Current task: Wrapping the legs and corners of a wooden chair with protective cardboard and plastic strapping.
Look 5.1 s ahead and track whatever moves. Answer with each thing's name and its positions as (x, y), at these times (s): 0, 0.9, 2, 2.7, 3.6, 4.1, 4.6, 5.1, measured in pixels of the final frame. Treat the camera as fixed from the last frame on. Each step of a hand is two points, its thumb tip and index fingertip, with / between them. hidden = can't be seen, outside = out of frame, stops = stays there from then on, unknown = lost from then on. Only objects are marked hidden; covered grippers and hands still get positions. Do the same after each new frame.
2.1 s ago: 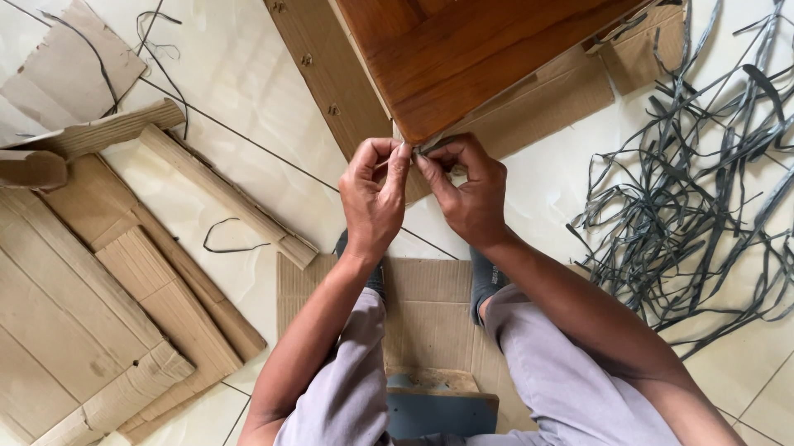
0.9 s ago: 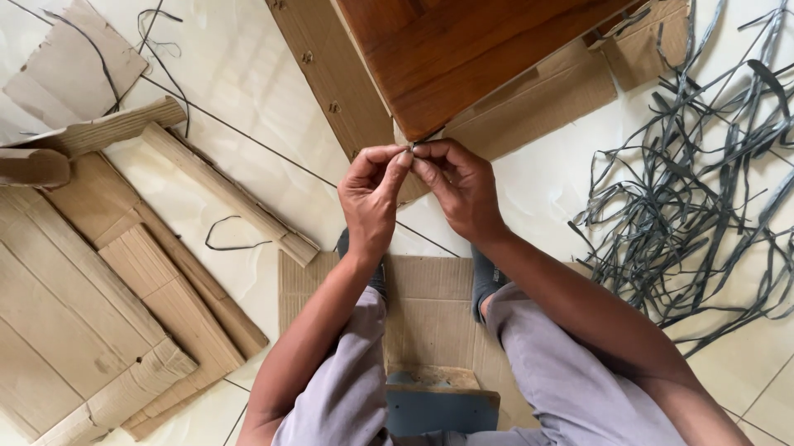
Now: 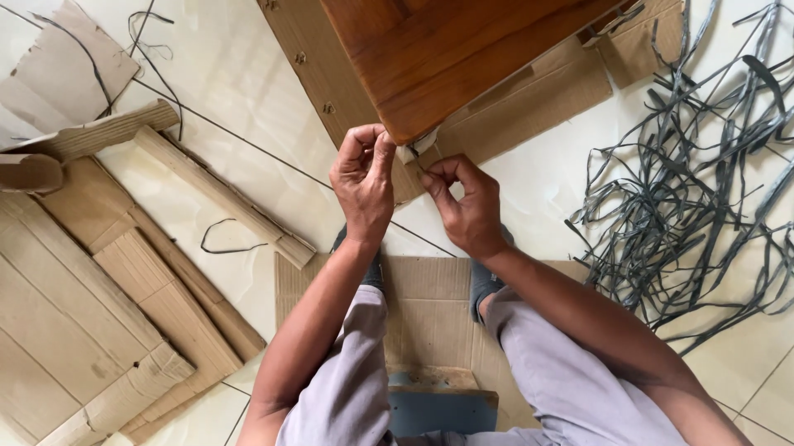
short thin dark strap piece: hidden hidden (574, 189) (463, 179) (529, 185) stops
dark plastic strap piece: hidden hidden hidden hidden (604, 230) (565, 214) (453, 206) (465, 199)
left hand: (391, 135)/(393, 136) (411, 157)/(405, 163) (477, 229)/(475, 224) (446, 200)/(455, 206) (479, 250)/(492, 216) (482, 243)/(490, 223) (461, 203)/(470, 221) (453, 214)/(454, 216)
right hand: (424, 176)/(429, 179) (426, 201)/(428, 196) (543, 211)/(538, 199) (456, 241)/(453, 246) (595, 225)/(615, 221) (558, 216)/(554, 212) (469, 250)/(470, 248) (478, 168)/(472, 171)

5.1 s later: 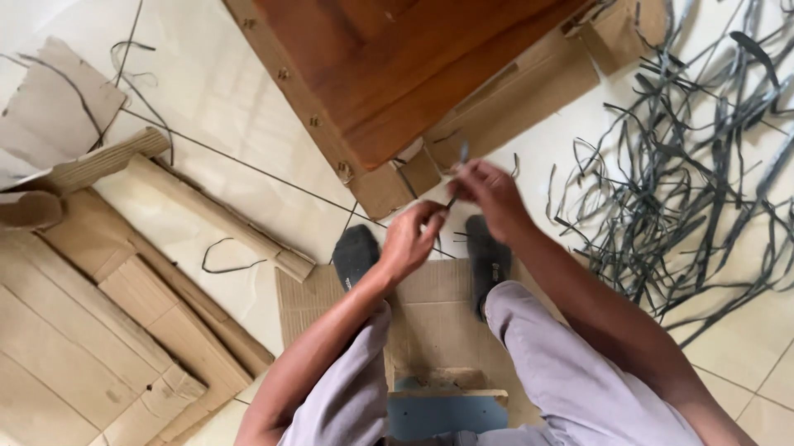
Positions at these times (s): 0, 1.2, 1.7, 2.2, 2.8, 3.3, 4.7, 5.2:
dark plastic strap piece: (452, 198) (358, 145) (416, 148) (416, 155) (406, 176) (405, 177) (390, 175) (382, 179)
left hand: (441, 215)/(442, 216) (356, 167)/(360, 171) (391, 183)/(393, 186) (392, 179)/(394, 182) (401, 182)/(404, 187) (407, 191)/(404, 191) (381, 203)/(382, 195) (363, 197)/(366, 193)
right hand: (461, 166)/(456, 170) (430, 144)/(426, 146) (433, 161)/(428, 159) (422, 185)/(419, 186) (408, 206)/(403, 212) (404, 216)/(407, 222) (401, 172)/(387, 162) (396, 175)/(386, 168)

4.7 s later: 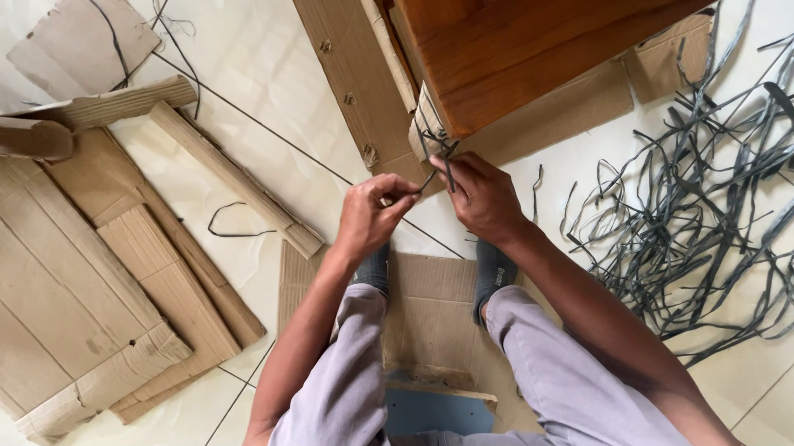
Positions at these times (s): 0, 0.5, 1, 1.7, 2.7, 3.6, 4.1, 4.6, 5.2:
dark plastic strap piece: (432, 173) (423, 175) (409, 170) (423, 164) (425, 139) (422, 158) (420, 159) (431, 145) (424, 153)
left hand: (416, 200)/(419, 191) (400, 190)/(405, 187) (414, 155)/(424, 154) (423, 173)/(422, 166) (407, 122)/(396, 133) (409, 156)/(415, 162) (422, 149)/(423, 155) (421, 145)/(424, 154) (419, 162)/(418, 156)
right hand: (443, 172)/(432, 160) (438, 174)/(430, 165) (432, 174)/(430, 168) (436, 171)/(434, 170) (456, 172)/(445, 164) (431, 163)/(422, 154) (432, 167)/(430, 159) (434, 158)/(444, 154) (432, 166)/(427, 155)

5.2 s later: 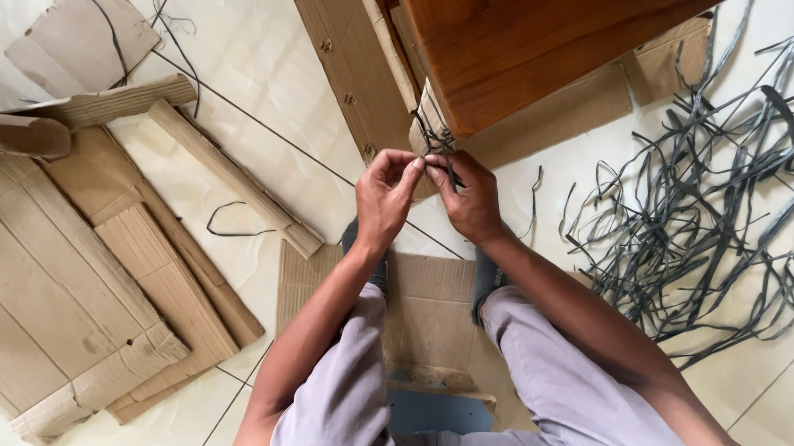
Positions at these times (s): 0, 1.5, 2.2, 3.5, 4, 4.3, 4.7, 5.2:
dark plastic strap piece: hidden hidden hidden (633, 179) (621, 152) (558, 169) (543, 180) (491, 210)
long dark plastic strap: hidden hidden hidden hidden (691, 122) (668, 119) (631, 130) (608, 146)
left hand: (420, 163)/(418, 157) (425, 144)/(423, 143) (455, 190)/(449, 172) (499, 238)/(500, 237) (502, 232)/(505, 222) (517, 218)/(520, 189) (499, 220)/(509, 220) (480, 222)/(484, 218)
right hand: (433, 167)/(428, 156) (436, 168)/(440, 172) (456, 199)/(455, 195) (629, 189)/(629, 177) (635, 162)/(641, 146) (583, 193)/(576, 179) (613, 144)/(611, 125) (516, 195)/(509, 171)

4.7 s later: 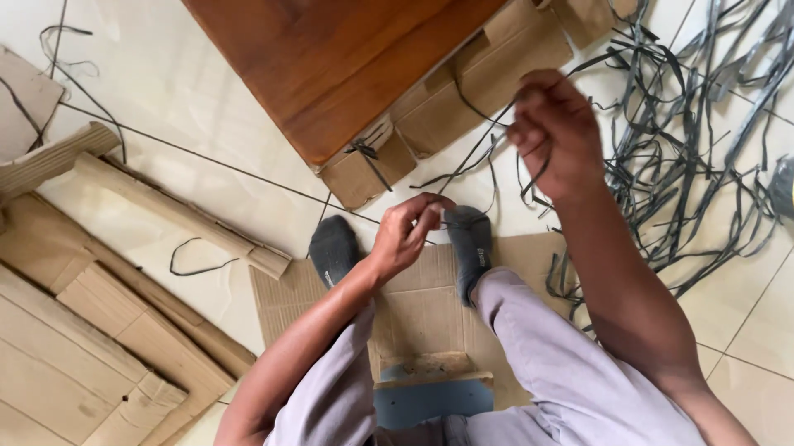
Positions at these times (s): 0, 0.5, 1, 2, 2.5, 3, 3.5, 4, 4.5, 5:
dark plastic strap piece: (471, 155) (435, 194) (360, 159) (363, 95) (356, 136) (360, 168) (370, 177) (375, 177) (374, 176) (363, 176)
long dark plastic strap: (546, 84) (537, 104) stops
left hand: (440, 204)/(451, 202) (426, 209)/(431, 204) (351, 172)/(359, 162) (342, 111)/(341, 99) (347, 159)/(348, 155) (358, 188)/(361, 183) (376, 190)/(376, 187) (386, 190)/(382, 184) (374, 198)/(376, 186) (367, 196)/(367, 189)
right hand: (529, 104)/(523, 84) (451, 176)/(440, 152) (463, 135)/(463, 138) (412, 70)/(414, 67) (425, 111)/(429, 112) (413, 175)/(415, 179) (390, 200)/(390, 207) (396, 195)/(396, 195) (375, 179)/(383, 175) (376, 187)/(363, 177)

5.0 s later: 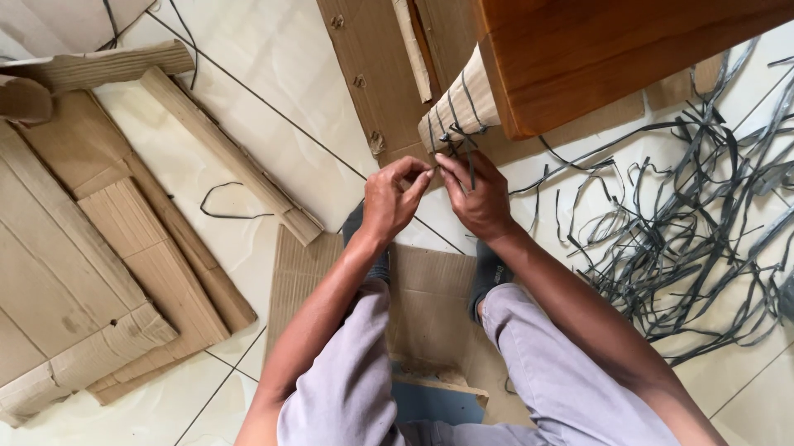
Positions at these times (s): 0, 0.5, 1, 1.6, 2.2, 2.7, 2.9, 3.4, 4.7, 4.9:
dark plastic strap piece: (433, 155) (437, 145) (435, 149) (434, 157) (435, 133) (436, 132) (437, 137) (438, 139) (443, 144) (444, 142)
left hand: (429, 176)/(430, 169) (435, 147)/(441, 146) (434, 157)/(433, 150) (428, 161)/(428, 156) (414, 131)/(414, 131) (415, 132)/(413, 131) (415, 156)/(416, 155) (411, 155)/(417, 147) (439, 145)/(440, 145) (442, 144)/(442, 145)
right hand: (441, 169)/(435, 156) (443, 159)/(443, 153) (441, 159)/(441, 154) (443, 164)/(443, 154) (456, 155)/(465, 155) (463, 158)/(469, 155) (465, 152)/(469, 146) (461, 161)/(463, 158) (445, 153)/(442, 146) (446, 155)/(447, 148)

